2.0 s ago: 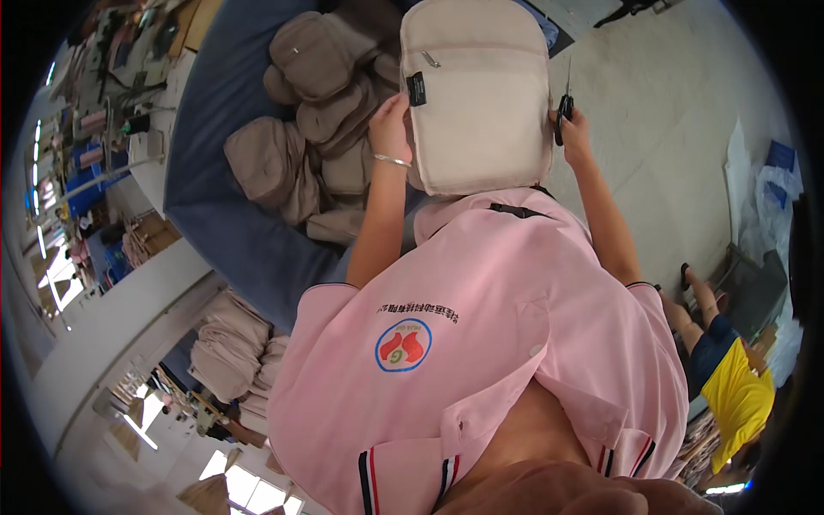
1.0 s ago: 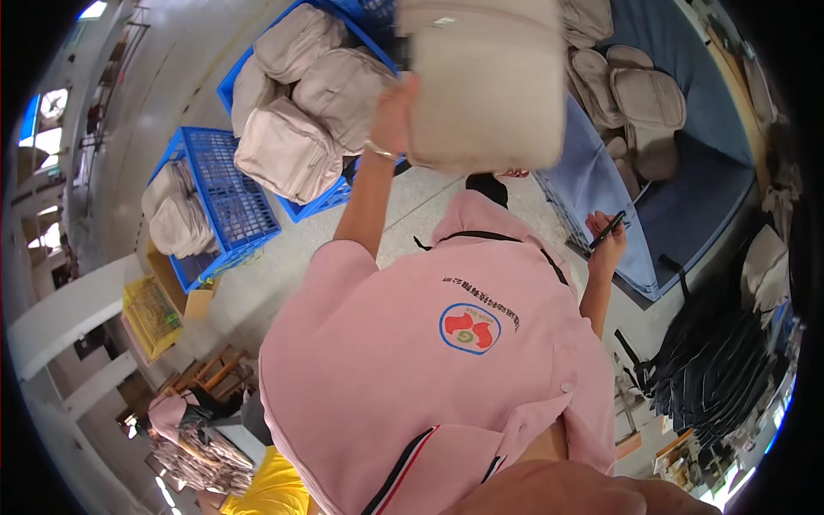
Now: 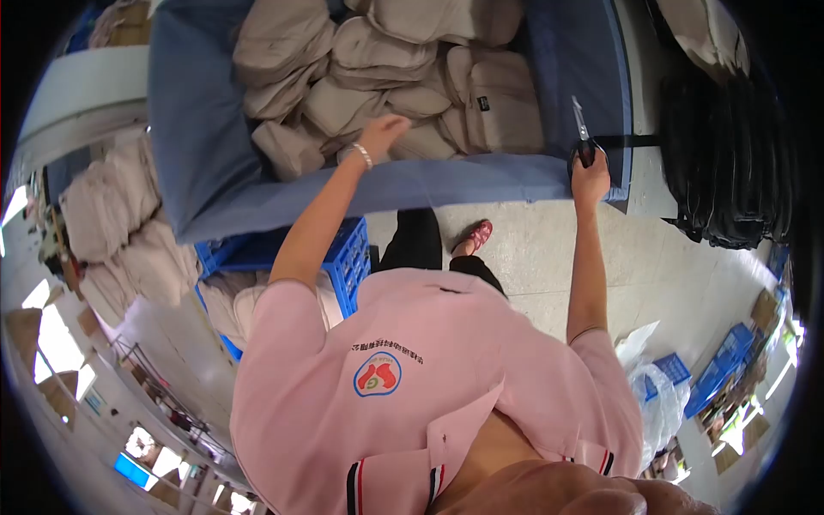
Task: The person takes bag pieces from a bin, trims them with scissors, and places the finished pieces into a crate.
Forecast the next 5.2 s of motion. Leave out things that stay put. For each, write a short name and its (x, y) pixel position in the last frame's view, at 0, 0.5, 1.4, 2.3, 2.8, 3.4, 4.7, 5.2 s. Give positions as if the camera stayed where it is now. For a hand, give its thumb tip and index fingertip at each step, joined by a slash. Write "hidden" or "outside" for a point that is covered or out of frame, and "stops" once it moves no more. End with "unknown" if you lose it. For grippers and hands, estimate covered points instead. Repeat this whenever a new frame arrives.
black-handled scissors: (585, 136) (595, 153) (619, 174) (568, 324) (564, 289) (567, 254) (538, 261) (622, 285)
beige fabric bag piece: (503, 103) (511, 93) (537, 72) (642, 324) (542, 262) (533, 250) (552, 238) (570, 311)
left hand: (406, 126)/(406, 125) (496, 122)/(476, 122) (457, 71)/(461, 53) (611, 284)/(625, 254) (455, 230)/(454, 201) (444, 217)/(445, 195) (458, 215)/(452, 206) (521, 261)/(526, 246)
right hand: (580, 155)/(592, 151) (584, 160)/(595, 157) (605, 170)/(614, 175) (559, 323)/(562, 324) (554, 292)/(555, 293) (554, 263)/(568, 270) (537, 251)/(521, 261) (606, 288)/(611, 285)

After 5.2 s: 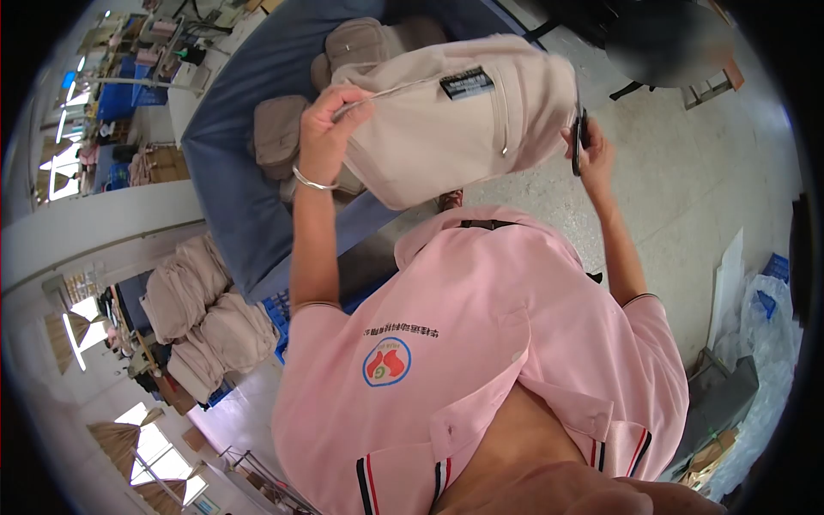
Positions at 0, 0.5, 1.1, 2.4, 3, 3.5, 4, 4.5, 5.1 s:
black-handled scissors: (578, 121) (529, 128) (535, 133) (567, 185) (539, 167) (540, 164) (548, 172) (548, 172) (548, 118)
beige fabric bag piece: (451, 118) (446, 130) (459, 119) (477, 124) (472, 120) (476, 120) (471, 121) (476, 128) (420, 141)
left hand: (372, 107)/(370, 99) (386, 101)/(394, 92) (413, 86)/(420, 79) (515, 192)/(505, 189) (517, 201)/(507, 198) (519, 201)/(513, 198) (510, 181)/(507, 178) (414, 125)/(414, 123) (386, 103)/(383, 100)
right hand: (560, 130)/(576, 133) (534, 158)/(549, 117) (539, 156)/(557, 136) (556, 194)/(559, 202) (528, 171)/(543, 185) (529, 170)/(544, 182) (540, 173)/(545, 187) (542, 172)/(541, 188) (544, 141)/(569, 107)

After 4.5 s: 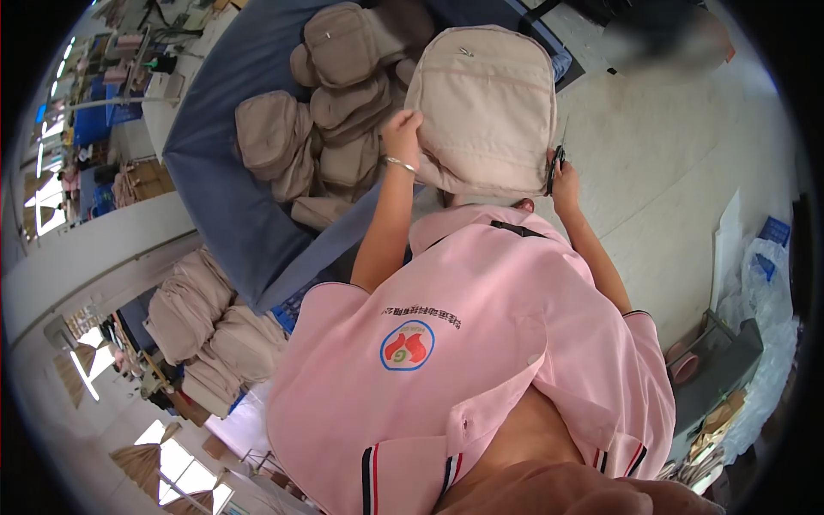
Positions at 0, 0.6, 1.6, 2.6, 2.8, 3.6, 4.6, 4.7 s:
black-handled scissors: (559, 154) (582, 114) (605, 143) (640, 171) (641, 179) (600, 151) (581, 134) (608, 166)
beige fabric bag piece: (484, 113) (453, 144) (531, 161) (582, 172) (581, 182) (436, 280) (333, 439) (334, 438)
left hand: (419, 115)/(418, 112) (412, 102)/(408, 98) (497, 132)/(497, 128) (589, 155)/(585, 150) (591, 167)/(587, 164) (391, 298)/(390, 290) (353, 476)/(347, 479) (354, 469)/(346, 477)
right hand: (553, 155)/(552, 171) (578, 138)/(602, 103) (617, 170)/(629, 130) (642, 198)/(658, 173) (638, 204)/(656, 175) (579, 149)/(582, 148) (573, 134)/(578, 143) (599, 161)/(603, 174)

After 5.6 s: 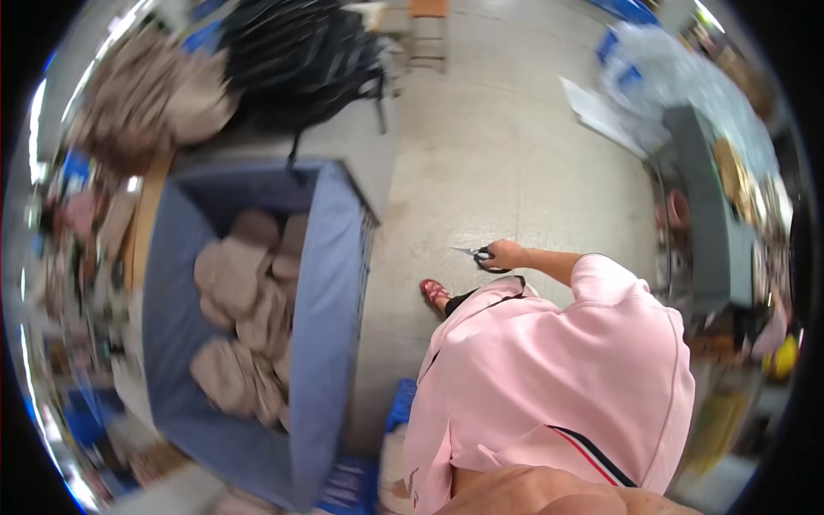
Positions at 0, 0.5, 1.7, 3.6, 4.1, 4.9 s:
black-handled scissors: (480, 255) (526, 267) (299, 203) hidden (334, 207) (351, 204)
beige fabric bag piece: (232, 274) (232, 274) (232, 274) hidden (305, 231) (315, 236)
left hand: (379, 443)/(381, 442) (505, 270)/(528, 289) (215, 276)/(220, 271) unknown
right hand: (479, 267)/(493, 262) (520, 275)/(529, 281) (305, 220)/(309, 205) unknown

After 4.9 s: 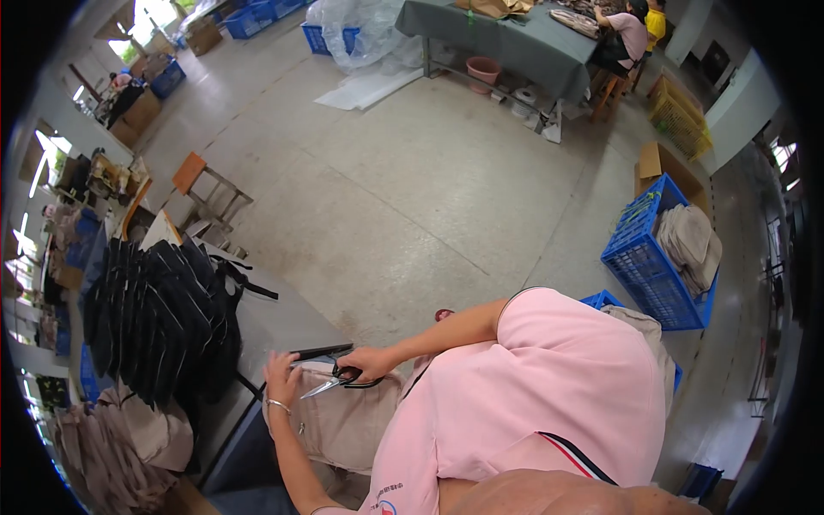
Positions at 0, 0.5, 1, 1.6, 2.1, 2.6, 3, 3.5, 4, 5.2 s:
black-handled scissors: (339, 379) (310, 378) (340, 372) (340, 379) (346, 384) (402, 375) (377, 380) (371, 381) (349, 382) (334, 384)
beige fabric bag piece: (345, 418) (343, 423) (360, 430) (365, 428) (373, 445) (358, 447) (356, 446) (352, 445) (350, 446) (342, 511)
left hand: (299, 368)/(294, 362) (305, 380)/(303, 378) (323, 383)/(317, 380) (316, 384)/(314, 378) (322, 394)/(318, 391) (313, 394)/(311, 390) (312, 392)/(309, 388) (312, 392)/(309, 387) (311, 389)/(308, 386) (331, 511)/(328, 512)
right hand: (355, 385)/(349, 373) (329, 387)/(324, 374) (355, 383)/(352, 373) (356, 383)/(354, 374) (369, 388)/(361, 380) (405, 393)/(415, 372) (384, 401)/(393, 371) (378, 395)/(386, 373) (358, 398)/(368, 372) (342, 396)/(337, 385)

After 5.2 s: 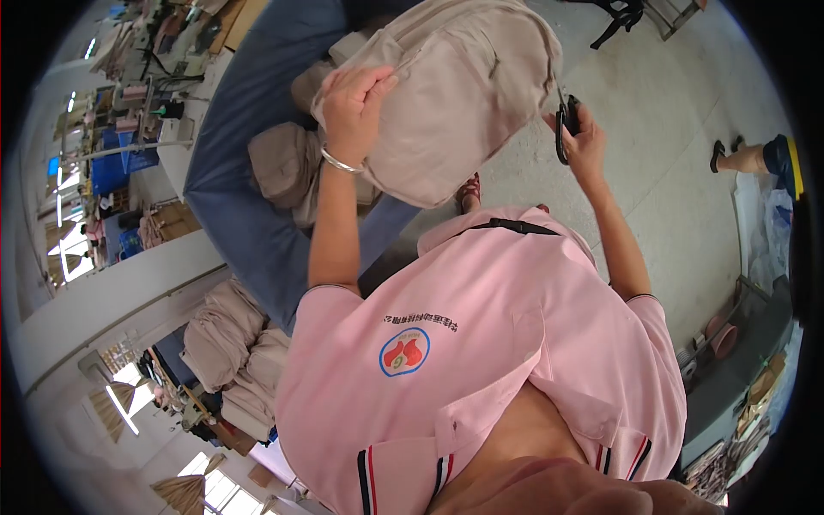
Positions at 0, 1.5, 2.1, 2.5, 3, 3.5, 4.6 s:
black-handled scissors: (564, 111) (496, 99) (505, 106) (492, 129) (503, 148) (497, 161) (578, 159)
beige fabric bag piece: (440, 103) (425, 109) (434, 99) (428, 107) (426, 120) (424, 129) (445, 104)
left hand: (395, 79)/(390, 75) (411, 76)/(416, 73) (431, 76)/(434, 72) (398, 54)/(405, 48) (378, 48)/(385, 44) (374, 58)/(381, 54) (474, 135)/(462, 123)
right hand: (550, 117)/(560, 113) (502, 123)/(519, 98) (505, 127)/(529, 111) (487, 153)/(512, 136) (487, 171)/(516, 162) (490, 191)/(521, 165) (564, 165)/(577, 176)

